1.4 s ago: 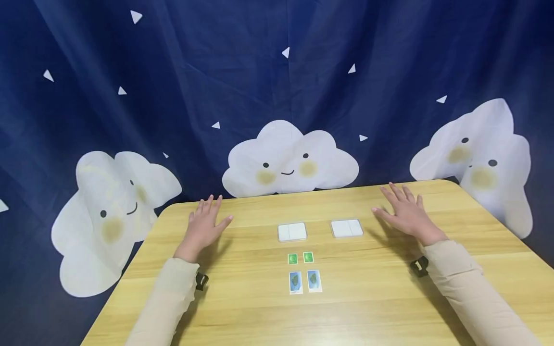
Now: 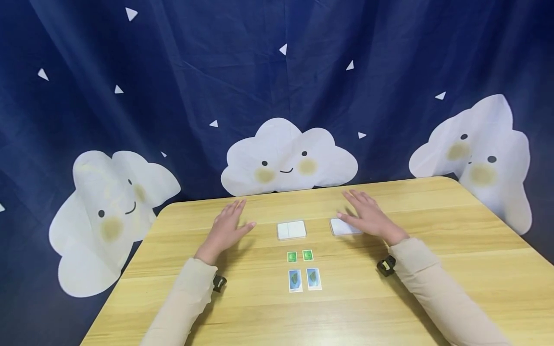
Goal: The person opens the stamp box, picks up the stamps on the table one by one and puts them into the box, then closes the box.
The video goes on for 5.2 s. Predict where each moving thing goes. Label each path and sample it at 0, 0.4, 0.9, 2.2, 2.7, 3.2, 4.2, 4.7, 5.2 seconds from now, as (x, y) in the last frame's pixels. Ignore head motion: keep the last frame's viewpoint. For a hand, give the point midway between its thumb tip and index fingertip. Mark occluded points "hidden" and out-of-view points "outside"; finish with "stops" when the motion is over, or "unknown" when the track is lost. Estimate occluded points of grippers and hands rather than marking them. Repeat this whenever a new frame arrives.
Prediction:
left hand: (248, 212) (250, 213) (254, 213) (270, 217) (273, 220) (278, 223) (281, 230) stops
right hand: (341, 203) (329, 207) (317, 212) (296, 224) (295, 226) (299, 227) stops

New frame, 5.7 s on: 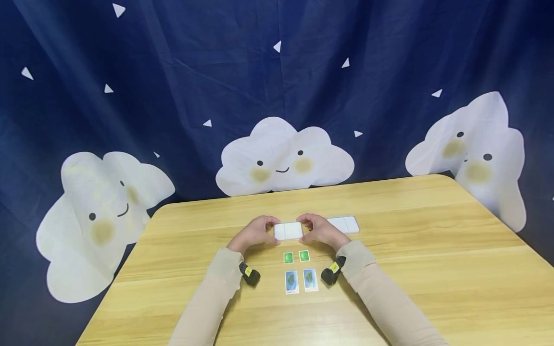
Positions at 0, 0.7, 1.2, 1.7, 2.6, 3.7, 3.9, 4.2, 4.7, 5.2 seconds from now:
clear plastic stamp box lid: (288, 231) (289, 231) (289, 230) (289, 231) (288, 228) (282, 220) (282, 216) (282, 213) stops
left hand: (278, 236) (279, 236) (280, 236) (280, 236) (274, 230) (270, 218) (270, 216) (271, 213) stops

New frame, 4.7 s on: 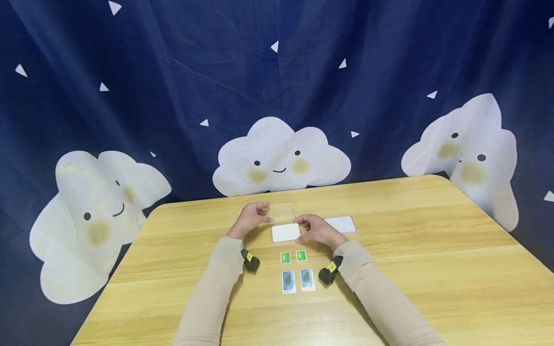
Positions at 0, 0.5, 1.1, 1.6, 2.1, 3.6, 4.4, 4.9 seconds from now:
left hand: (270, 212) (271, 212) (270, 213) (271, 213) (270, 212) (306, 211) (326, 218) (330, 222)
right hand: (293, 233) (293, 233) (293, 233) (293, 233) (293, 233) (338, 217) (349, 222) (349, 224)

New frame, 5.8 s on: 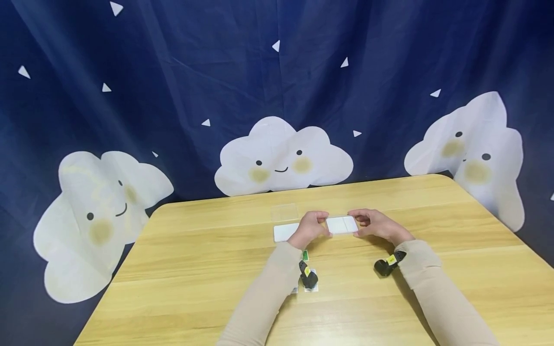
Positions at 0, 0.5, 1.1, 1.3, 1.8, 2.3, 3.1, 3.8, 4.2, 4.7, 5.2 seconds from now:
clear plastic stamp box lid: (342, 224) (342, 224) (342, 225) (342, 224) (342, 225) (342, 226) (344, 226) (344, 226) (343, 226) (343, 223) (337, 209)
left hand: (330, 227) (330, 228) (331, 229) (332, 229) (332, 229) (332, 229) (335, 230) (334, 227) (334, 225) (335, 219) (334, 208)

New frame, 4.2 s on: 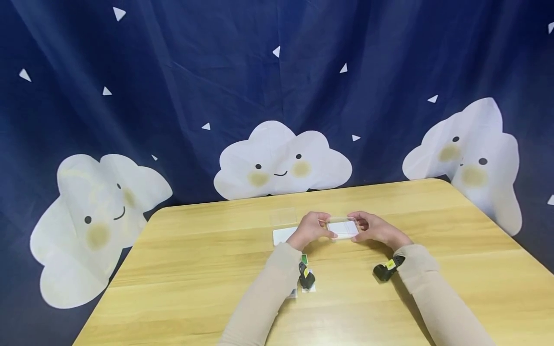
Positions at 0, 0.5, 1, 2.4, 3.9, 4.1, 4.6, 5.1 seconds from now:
clear plastic stamp box lid: (343, 230) (343, 226) (337, 212) (335, 207) stops
left hand: (333, 229) (334, 222) (333, 211) (325, 206) (309, 199) (304, 201) (297, 211) (293, 226)

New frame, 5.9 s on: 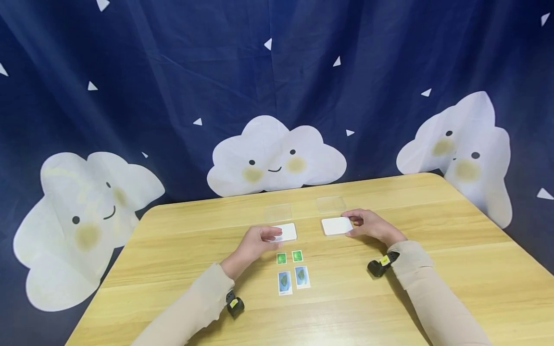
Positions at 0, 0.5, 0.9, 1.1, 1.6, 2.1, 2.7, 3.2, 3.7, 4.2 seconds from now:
left hand: (280, 239) (279, 249) (279, 254) (279, 257) (279, 258) (279, 260) (277, 257) (278, 254) stops

